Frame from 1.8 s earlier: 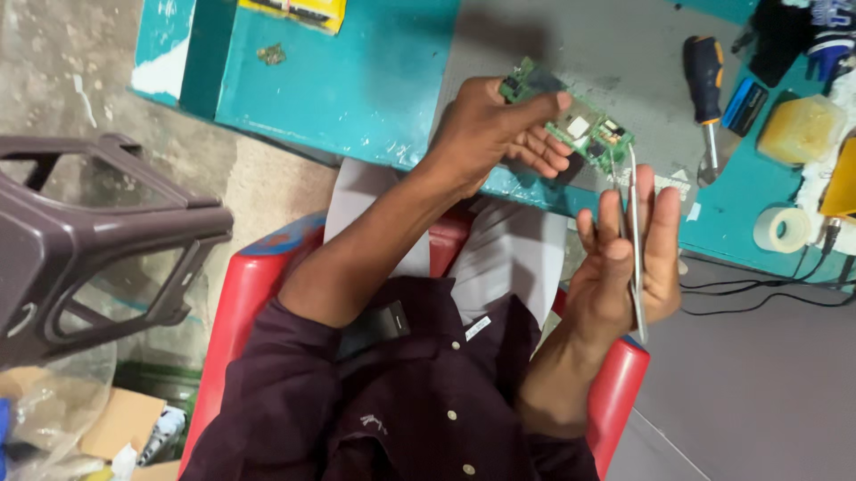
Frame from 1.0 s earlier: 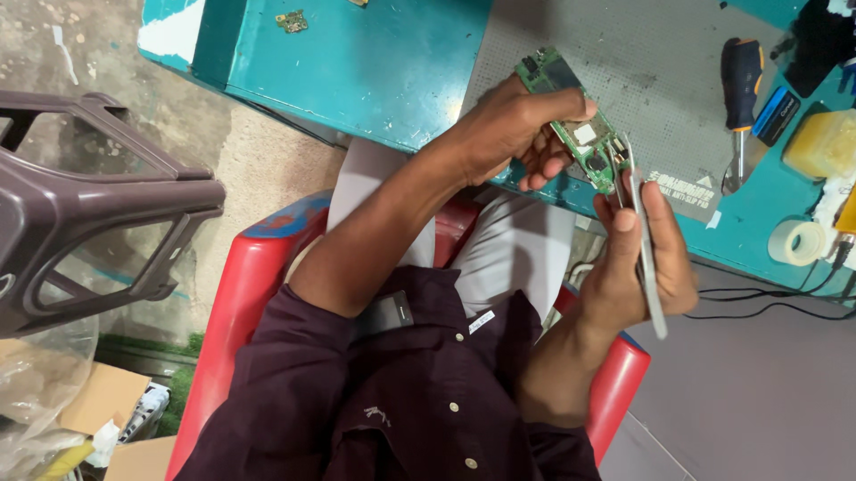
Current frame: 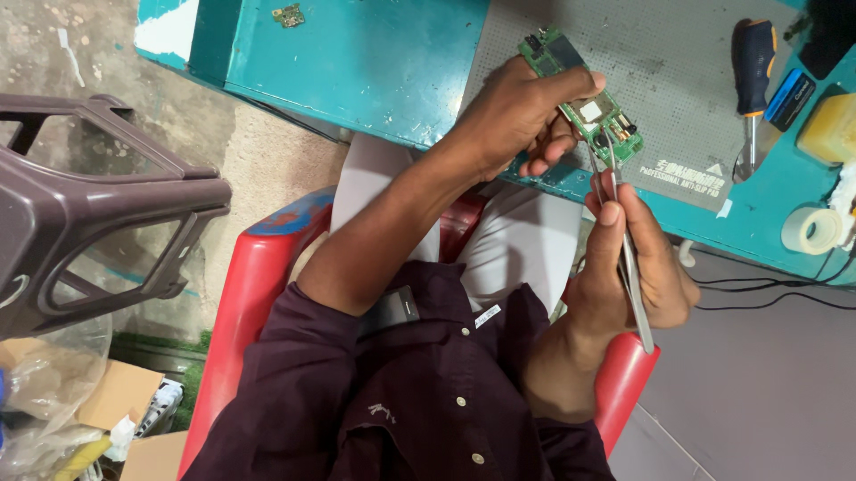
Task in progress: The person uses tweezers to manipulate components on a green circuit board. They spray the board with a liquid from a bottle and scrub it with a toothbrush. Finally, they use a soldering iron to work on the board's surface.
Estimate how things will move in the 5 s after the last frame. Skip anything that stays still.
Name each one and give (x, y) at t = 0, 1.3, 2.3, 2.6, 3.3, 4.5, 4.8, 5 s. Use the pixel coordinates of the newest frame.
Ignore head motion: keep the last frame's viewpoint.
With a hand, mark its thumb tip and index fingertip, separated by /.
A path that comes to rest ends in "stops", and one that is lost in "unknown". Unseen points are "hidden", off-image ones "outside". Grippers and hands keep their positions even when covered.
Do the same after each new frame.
metal tweezers: (625, 251) (629, 235) (644, 240) (628, 241) (644, 265) (638, 240) stops
left hand: (596, 77)/(580, 122) (590, 69)/(566, 121) (590, 68)/(569, 117) (596, 70)/(570, 121) (595, 69)/(577, 121) (601, 80)/(569, 133) stops
right hand: (615, 198)/(631, 181) (609, 176)/(624, 161) (609, 205)/(638, 190) (603, 228)/(633, 186) (642, 229)/(653, 219) (626, 198)/(637, 185) stops

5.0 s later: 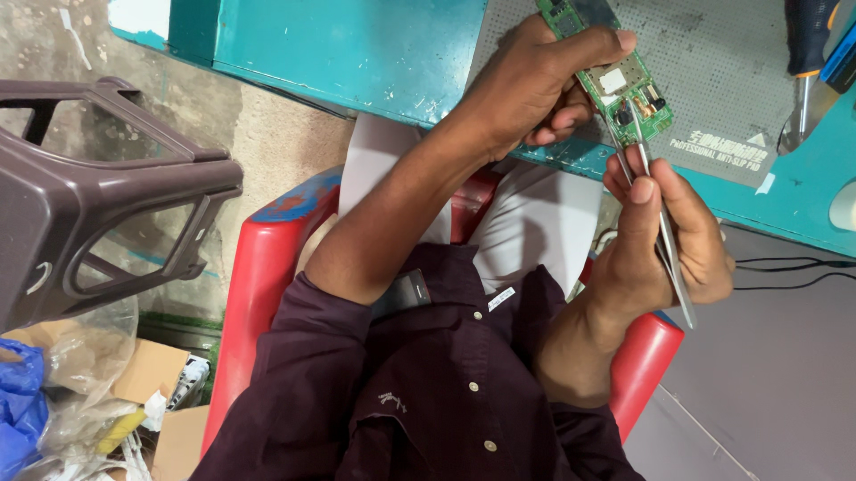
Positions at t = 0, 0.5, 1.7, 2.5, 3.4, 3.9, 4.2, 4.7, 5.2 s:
green circuit board: (605, 64) (605, 64) (597, 46) (585, 29) (598, 37) (596, 54) stops
metal tweezers: (659, 216) (659, 217) (629, 195) (627, 180) (653, 185) (658, 200) (646, 192) (641, 184) (651, 191)
silver metal shield cover: (593, 13) (593, 13) (565, 2) (528, 7) (548, 10) (566, 14) (566, 13) hidden hidden
left hand: (625, 37)/(589, 104) (628, 34)/(594, 98) (607, 15)/(589, 81) (577, 10)/(600, 67) (597, 13)/(596, 64) (604, 31)/(586, 88) (603, 27)/(591, 80) (596, 20)/(585, 89) (617, 21)/(591, 88)
right hand: (651, 176)/(662, 162) (647, 172)/(662, 161) (629, 158)/(641, 137) (628, 148)/(641, 124) (648, 154)/(659, 133) (631, 153)/(646, 143) (632, 158)/(639, 144) (630, 157)/(640, 141) (641, 154)/(652, 139)

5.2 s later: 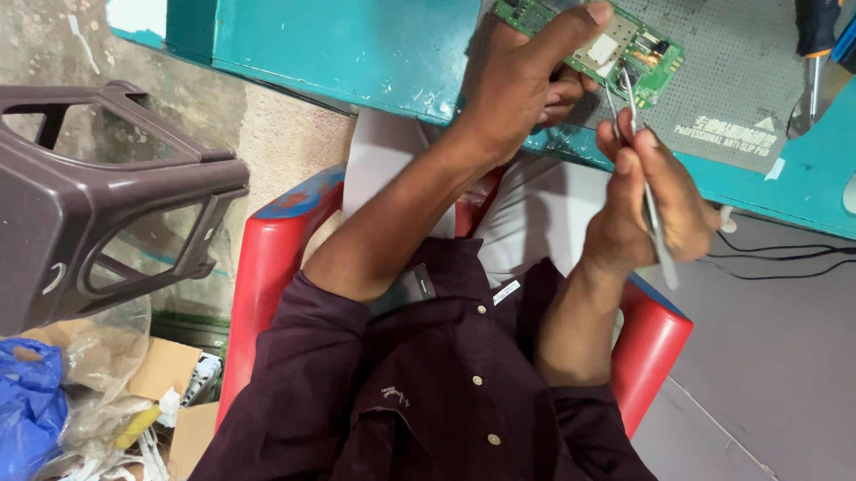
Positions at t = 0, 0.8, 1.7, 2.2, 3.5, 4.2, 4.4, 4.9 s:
green circuit board: (588, 40) (601, 63) (595, 54) (589, 47) (594, 43) stops
metal tweezers: (646, 183) (720, 193) (681, 189) (669, 204) (662, 220) (640, 209) stops
silver metal shield cover: hidden (589, 23) (574, 13) (561, 5) stops
left hand: (606, 9)/(584, 78) (626, 51)/(595, 98) (612, 40)/(587, 99) (606, 27)/(588, 72) (610, 30)/(587, 89) (612, 11)/(589, 74) (610, 10)/(594, 68) (611, 11)/(592, 86)
right hand: (635, 145)/(647, 130) (676, 128)/(688, 117) (660, 168)/(674, 143) (680, 222)/(681, 179) (634, 198)/(674, 178) (620, 170)/(642, 156) stops

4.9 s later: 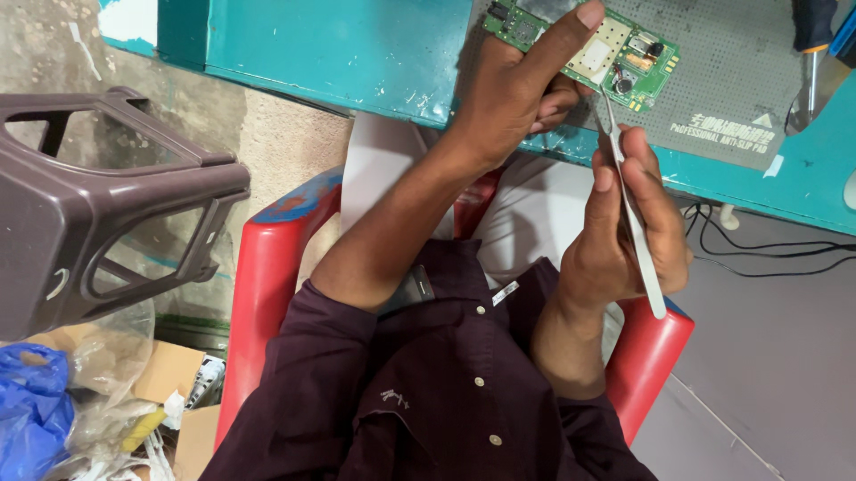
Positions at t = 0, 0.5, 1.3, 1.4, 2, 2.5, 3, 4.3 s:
green circuit board: (582, 41) (582, 44) (582, 45) (582, 45) (578, 41) (574, 38) (577, 33) (594, 56)
metal tweezers: (631, 208) (633, 209) (632, 209) (631, 209) (615, 192) (607, 181) (641, 186) (726, 159)
silver metal shield cover: (546, 7) (550, 10) hidden hidden hidden hidden hidden (554, 23)
left hand: (599, 13)/(582, 88) (601, 9)/(581, 90) (599, 11)/(585, 94) (600, 10)/(586, 96) (584, 11)/(577, 69) (582, 1)/(569, 85) (584, 0)/(583, 83) (605, 49)/(585, 96)
right hand: (610, 168)/(633, 159) (612, 167)/(635, 158) (611, 170)/(632, 161) (610, 170)/(633, 161) (597, 153)/(610, 148) (588, 149)/(600, 149) (629, 162)/(647, 143) (719, 169)/(737, 119)

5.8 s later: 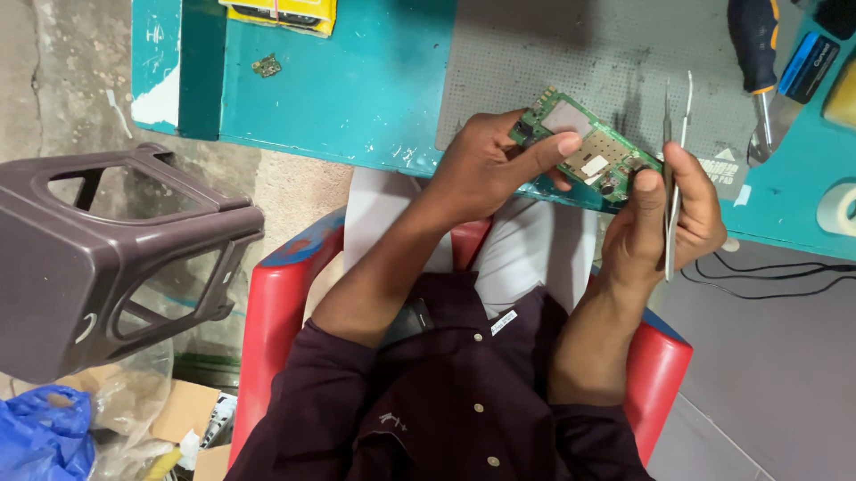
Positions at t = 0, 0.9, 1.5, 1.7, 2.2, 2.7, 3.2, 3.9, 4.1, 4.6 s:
green circuit board: (588, 146) (617, 157) (615, 174) (578, 180) (521, 178) (515, 184) (521, 187) (525, 185) (527, 178) (529, 172)
metal tweezers: (673, 180) (712, 173) (759, 255) (733, 276) (619, 278) (593, 279) (599, 294) (584, 297) (577, 285) (572, 260)
silver metal shield cover: (566, 122) (584, 135) (581, 152) (562, 153) (549, 154) (547, 166) (552, 174) (557, 171) (559, 162) (559, 153)
left hand: (572, 146)/(578, 149) (554, 135)/(589, 139) (559, 156)/(588, 145) (550, 146)/(573, 141) (548, 134)/(587, 106) (543, 150)/(590, 110) (552, 162)/(594, 110) (555, 148)/(594, 100) (546, 133)/(590, 96) (543, 124)/(585, 88)
right hand: (647, 177)/(675, 154) (693, 164)/(721, 136) (748, 281)/(809, 232) (740, 304)/(786, 241) (600, 263)/(628, 223) (567, 237)/(592, 215) (569, 247)/(591, 229) (552, 248)/(568, 226) (555, 233)/(569, 213) (567, 229)/(576, 206)

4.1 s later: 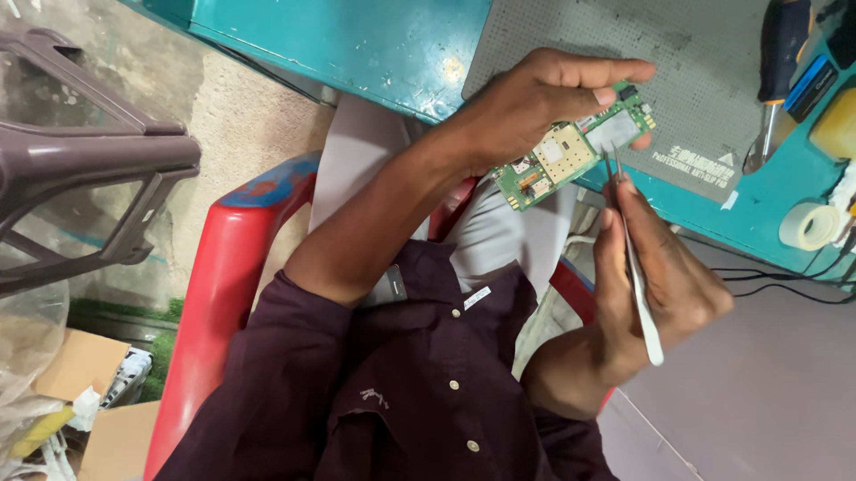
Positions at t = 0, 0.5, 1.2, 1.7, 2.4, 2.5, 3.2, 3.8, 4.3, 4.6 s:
green circuit board: (572, 147) (577, 140) (582, 136) (579, 137) (576, 146) (577, 147) (582, 149) (604, 112) (608, 84) (650, 83)
metal tweezers: (633, 259) (612, 236) (614, 223) (648, 248) (645, 245) (648, 243) (664, 215) (658, 202) (636, 178) (721, 160)
silver metal shield cover: (611, 134) (614, 124) (619, 118) (617, 118) (613, 130) (614, 130) (599, 104) (591, 56) (575, 39) (597, 39)
left hand: (613, 99)/(655, 69) (612, 89)/(654, 60) (611, 79)/(654, 59) (612, 86)/(650, 66) (616, 97)/(653, 74) (618, 100)/(657, 76) (628, 116)/(650, 67) (612, 59)/(634, 15) (592, 43)/outside (587, 33)/outside
right hand: (614, 205)/(638, 185) (610, 204)/(627, 181) (613, 204)/(631, 182) (644, 211)/(660, 189) (627, 194)/(646, 174) (634, 194)/(652, 172) (646, 160)/(669, 139) (605, 166)/(650, 142) (554, 153)/(653, 121) (621, 147)/(710, 92)

